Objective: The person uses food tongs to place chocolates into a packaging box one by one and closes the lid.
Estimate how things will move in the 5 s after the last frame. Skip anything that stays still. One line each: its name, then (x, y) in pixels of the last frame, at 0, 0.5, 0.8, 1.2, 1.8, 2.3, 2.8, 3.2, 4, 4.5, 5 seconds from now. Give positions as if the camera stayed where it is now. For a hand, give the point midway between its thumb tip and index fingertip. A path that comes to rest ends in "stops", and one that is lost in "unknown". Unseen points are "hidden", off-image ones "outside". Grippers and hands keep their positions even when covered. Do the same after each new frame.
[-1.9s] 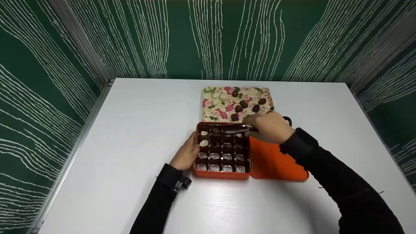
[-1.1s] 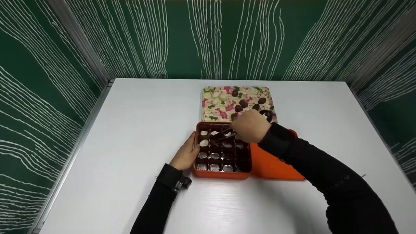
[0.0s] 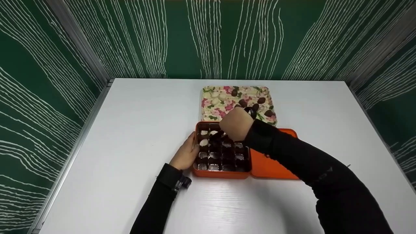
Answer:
metal food tongs: (229, 128) (228, 128) (232, 126) (241, 114) (246, 100) (243, 102) (241, 103) (243, 103) (255, 122) (256, 134) (248, 133)
white chocolate: (222, 96) (222, 96) (222, 96) (222, 96) (222, 96) (222, 96) (222, 96) (225, 97) (223, 121) (227, 138) (226, 141)
right hand: (237, 125) (236, 123) (243, 124) (246, 116) (256, 99) (253, 105) (250, 108) (253, 108) (267, 125) (267, 137) (264, 136)

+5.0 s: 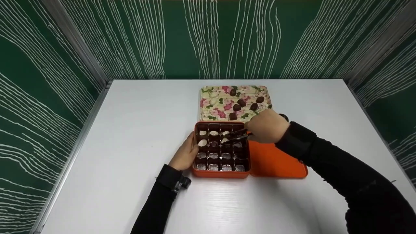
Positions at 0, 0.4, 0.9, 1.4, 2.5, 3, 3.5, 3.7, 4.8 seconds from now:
metal food tongs: (247, 133) (240, 131) (238, 131) (237, 131) (245, 102) (232, 106) (233, 105) (234, 104) (248, 106)
white chocolate: (214, 101) (214, 101) (214, 101) (214, 101) (214, 101) (214, 101) (214, 101) (216, 101) (222, 102)
right hand: (262, 136) (252, 130) (250, 127) (250, 126) (256, 104) (242, 110) (243, 109) (244, 108) (255, 108)

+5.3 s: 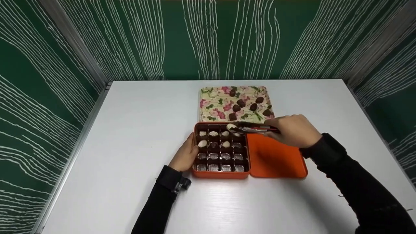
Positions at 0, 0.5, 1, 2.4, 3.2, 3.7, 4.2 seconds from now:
metal food tongs: (263, 129) (268, 137) (257, 134) (249, 130) (251, 123) (242, 102) (235, 101)
white chocolate: (231, 127) (238, 140) (236, 142) stops
right hand: (274, 131) (279, 139) (271, 137) (262, 128) (265, 121) (254, 104) (244, 106)

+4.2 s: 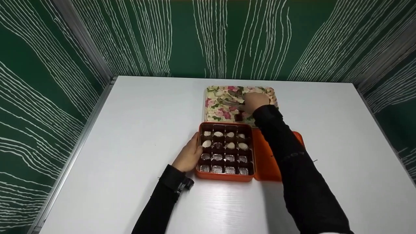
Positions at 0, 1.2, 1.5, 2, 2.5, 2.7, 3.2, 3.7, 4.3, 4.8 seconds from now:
metal food tongs: (242, 101) (238, 102) (233, 99) (239, 103) (245, 105) (245, 111) (241, 134) (237, 143) (225, 143) (223, 142)
white chocolate: (220, 94) (220, 94) (220, 94) (218, 100) (219, 102) (215, 109) (208, 136) (207, 151) (204, 155) (205, 155)
right hand: (251, 108) (246, 106) (242, 104) (247, 106) (253, 107) (253, 112) (251, 133) (246, 143) (241, 145) unknown

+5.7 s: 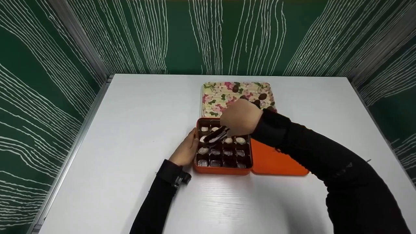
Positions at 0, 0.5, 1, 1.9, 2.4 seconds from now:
metal food tongs: (224, 131) (254, 105) (259, 111) stops
right hand: (240, 131) (264, 108) (271, 115) (268, 114) (269, 112)

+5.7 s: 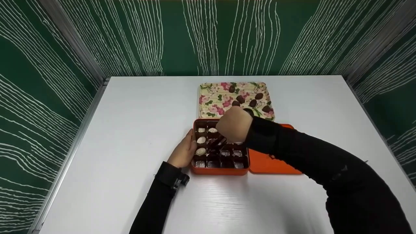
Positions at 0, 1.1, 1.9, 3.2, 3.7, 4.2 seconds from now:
metal food tongs: hidden (266, 104) (256, 105) (250, 110) (241, 112) (238, 106)
oval dark chocolate: (236, 103) (236, 103) (236, 104) (219, 115) (219, 115) (217, 109)

